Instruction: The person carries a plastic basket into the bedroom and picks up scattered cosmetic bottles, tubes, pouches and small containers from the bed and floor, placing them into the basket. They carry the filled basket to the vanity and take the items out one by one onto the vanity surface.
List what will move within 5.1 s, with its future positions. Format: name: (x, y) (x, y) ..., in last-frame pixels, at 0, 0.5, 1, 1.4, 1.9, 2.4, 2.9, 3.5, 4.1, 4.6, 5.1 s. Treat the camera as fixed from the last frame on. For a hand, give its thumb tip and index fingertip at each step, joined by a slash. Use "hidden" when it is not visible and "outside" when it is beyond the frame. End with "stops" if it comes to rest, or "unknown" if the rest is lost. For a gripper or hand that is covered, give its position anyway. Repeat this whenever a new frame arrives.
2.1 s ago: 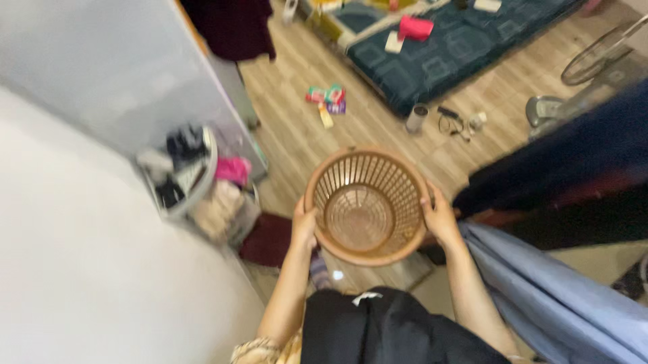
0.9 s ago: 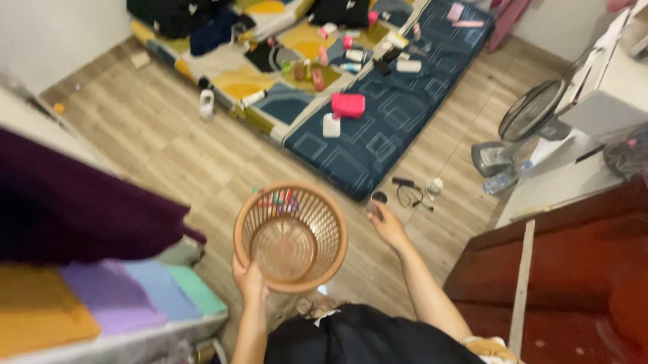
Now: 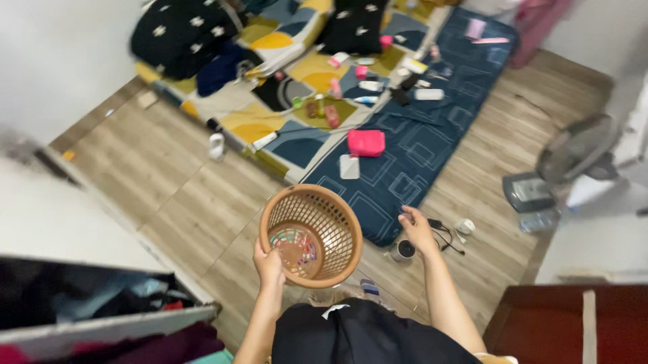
brown plastic basket: (310, 237) (263, 293) (245, 322) (232, 311) (237, 296) (239, 290) (237, 291) (246, 275) (247, 267) (247, 269) (239, 276)
cream and orange tube: (292, 282) (292, 282) (292, 282) (292, 282) (292, 282) (292, 282) (278, 280) (238, 279) stops
teal and red wipes pack: (297, 247) (297, 247) (297, 247) (297, 247) (297, 247) (297, 247) (297, 247) (297, 247) (303, 251) (259, 252) (239, 276)
purple packet: (303, 266) (303, 266) (303, 266) (303, 266) (303, 266) (303, 266) (303, 266) (303, 266) (303, 266) (303, 266) (289, 265)
left hand: (277, 247)/(266, 228) (252, 329)/(225, 323) (225, 361)/(203, 353) (211, 335)/(193, 326) (224, 316)/(206, 309) (228, 306)/(214, 302) (229, 311)/(216, 307) (239, 297)/(223, 294) (240, 283)/(227, 279) (242, 284)/(229, 281) (234, 292)/(219, 291)
right hand: (396, 214)/(399, 202) (339, 190)/(336, 182) (303, 230)/(300, 221) (298, 266)/(298, 255) (285, 282)/(286, 264) (289, 291)/(290, 270) (285, 276)/(287, 275) (293, 256)/(297, 246) (306, 263)/(306, 260) (284, 246)/(286, 242) (288, 265)/(289, 257)

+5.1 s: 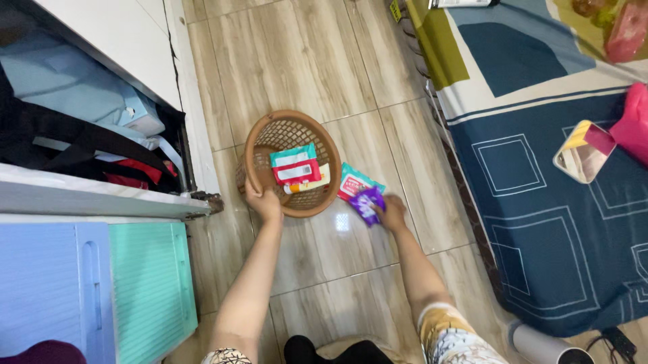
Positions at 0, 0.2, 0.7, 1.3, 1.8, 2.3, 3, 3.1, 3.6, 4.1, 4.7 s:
brown plastic basket: (292, 164) (286, 166) (281, 200) (410, 220) (567, 293) (549, 124) outside outside outside outside outside
teal and red wipes pack: (355, 184) (355, 184) (388, 210) outside outside stops
purple packet: (368, 204) (351, 197) (360, 229) (469, 269) outside outside stops
left hand: (269, 182)/(251, 163) (264, 182)/(244, 163) (251, 215)/(227, 190) (343, 251)/(322, 204) (417, 352)/(377, 244) (353, 183)/(323, 74) outside outside outside outside outside
right hand: (363, 201)/(371, 190) (345, 199)/(353, 180) (354, 216)/(365, 211) (505, 289)/(496, 255) outside outside outside outside outside outside outside

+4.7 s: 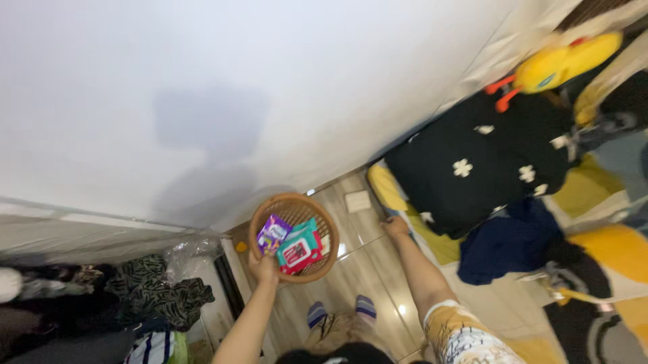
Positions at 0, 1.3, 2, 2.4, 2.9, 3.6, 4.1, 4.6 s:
brown plastic basket: (294, 239) (331, 230) (442, 296) outside outside outside outside outside
cream square tissue pack: (357, 201) (371, 218) outside stops
left hand: (268, 250)/(257, 238) (307, 239)/(300, 222) (393, 286)/(399, 256) outside/(495, 344) outside outside outside outside
right hand: (374, 220)/(384, 216) (384, 217)/(391, 217) (482, 340)/(479, 333) outside outside outside outside outside

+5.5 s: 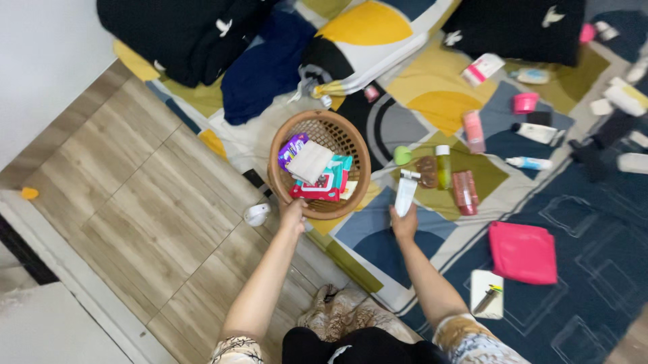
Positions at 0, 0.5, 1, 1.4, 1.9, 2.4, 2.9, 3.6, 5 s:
brown plastic basket: (319, 165) (386, 160) (393, 147) (393, 149) (398, 175) (428, 219) (413, 242) (444, 276) (426, 220)
white tube with black cap: (405, 194) (372, 163) stops
translucent pink bottle: (465, 192) (465, 192) (464, 185) (457, 196) (449, 193) (426, 244) stops
bright pink pouch: (522, 253) (522, 253) (522, 253) (522, 253) (522, 253) (522, 253) (522, 253) (522, 253) (458, 225)
left hand: (306, 197)/(291, 181) (364, 192)/(358, 175) (374, 174)/(361, 149) (376, 171)/(364, 148) (379, 199)/(371, 184) (400, 249)/(392, 238) (387, 274)/(386, 268) (429, 318)/(428, 302) (408, 238)/(399, 219)
right hand: (384, 198)/(401, 192) (471, 176)/(491, 166) (448, 191)/(482, 172) (449, 186)/(457, 189) (448, 205)/(446, 192) (479, 226)/(481, 213) outside outside (494, 251)/(489, 235)

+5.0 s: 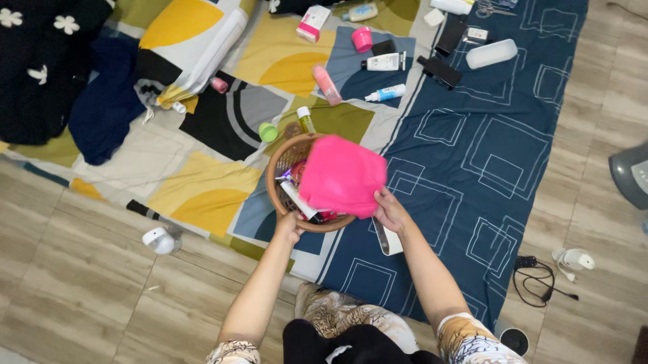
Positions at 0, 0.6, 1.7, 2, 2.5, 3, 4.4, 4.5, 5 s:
brown plastic basket: (316, 184) (319, 183) (364, 217) (378, 215) (382, 227) (362, 278) (155, 183) (161, 169) (177, 153)
bright pink pouch: (342, 177) (319, 182) (377, 199) (386, 175) (416, 183) (214, 124) stops
small rectangular mirror: (389, 239) (384, 239) (258, 182) (222, 166) stops
left hand: (302, 208)/(292, 193) (308, 207)/(295, 200) (329, 251)/(305, 213) (341, 260)/(317, 216) (344, 272)/(317, 227) (307, 306)/(290, 246) (154, 252)/(179, 233) (156, 232)/(179, 216) (153, 187)/(161, 178)
right hand: (375, 189)/(369, 175) (374, 242)/(402, 231) (408, 176)/(408, 156) (417, 226)/(410, 201) (460, 240)/(475, 211) (485, 238)/(477, 205) (184, 224)/(195, 198) (198, 205)/(201, 187) (274, 156)/(285, 141)

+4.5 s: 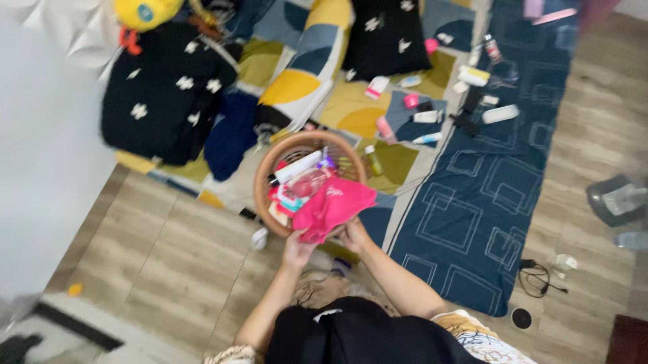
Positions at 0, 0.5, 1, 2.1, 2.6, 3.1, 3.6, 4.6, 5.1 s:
brown plastic basket: (311, 186) (292, 176) (304, 170) (321, 166) (322, 165) (322, 162) (337, 166) (334, 159) (334, 159)
yellow-green bottle with white cap: (374, 160) (374, 160) (374, 160) (382, 160) (350, 160) stops
translucent brown bottle: (364, 167) (364, 167) (364, 167) (364, 167) (363, 168) (358, 148) (341, 145) stops
small light green container: (346, 163) (346, 163) (342, 156) (356, 116) (356, 116) (356, 116) (356, 116) (359, 108) (360, 104)
left hand: (306, 223)/(313, 215) (278, 198)/(279, 192) (292, 182)/(295, 181) (303, 177)/(305, 175) (305, 176)/(306, 172) (303, 171)/(302, 163) (313, 169)/(317, 166) (340, 157)/(341, 132) (341, 142)/(332, 121)
right hand: (338, 207)/(333, 198) (360, 180)/(365, 170) (334, 168)/(333, 149) (368, 161)/(382, 160) (358, 161)/(376, 152) (356, 148)/(365, 137) (367, 150)/(369, 133) (355, 148)/(357, 140) (367, 138)/(370, 133)

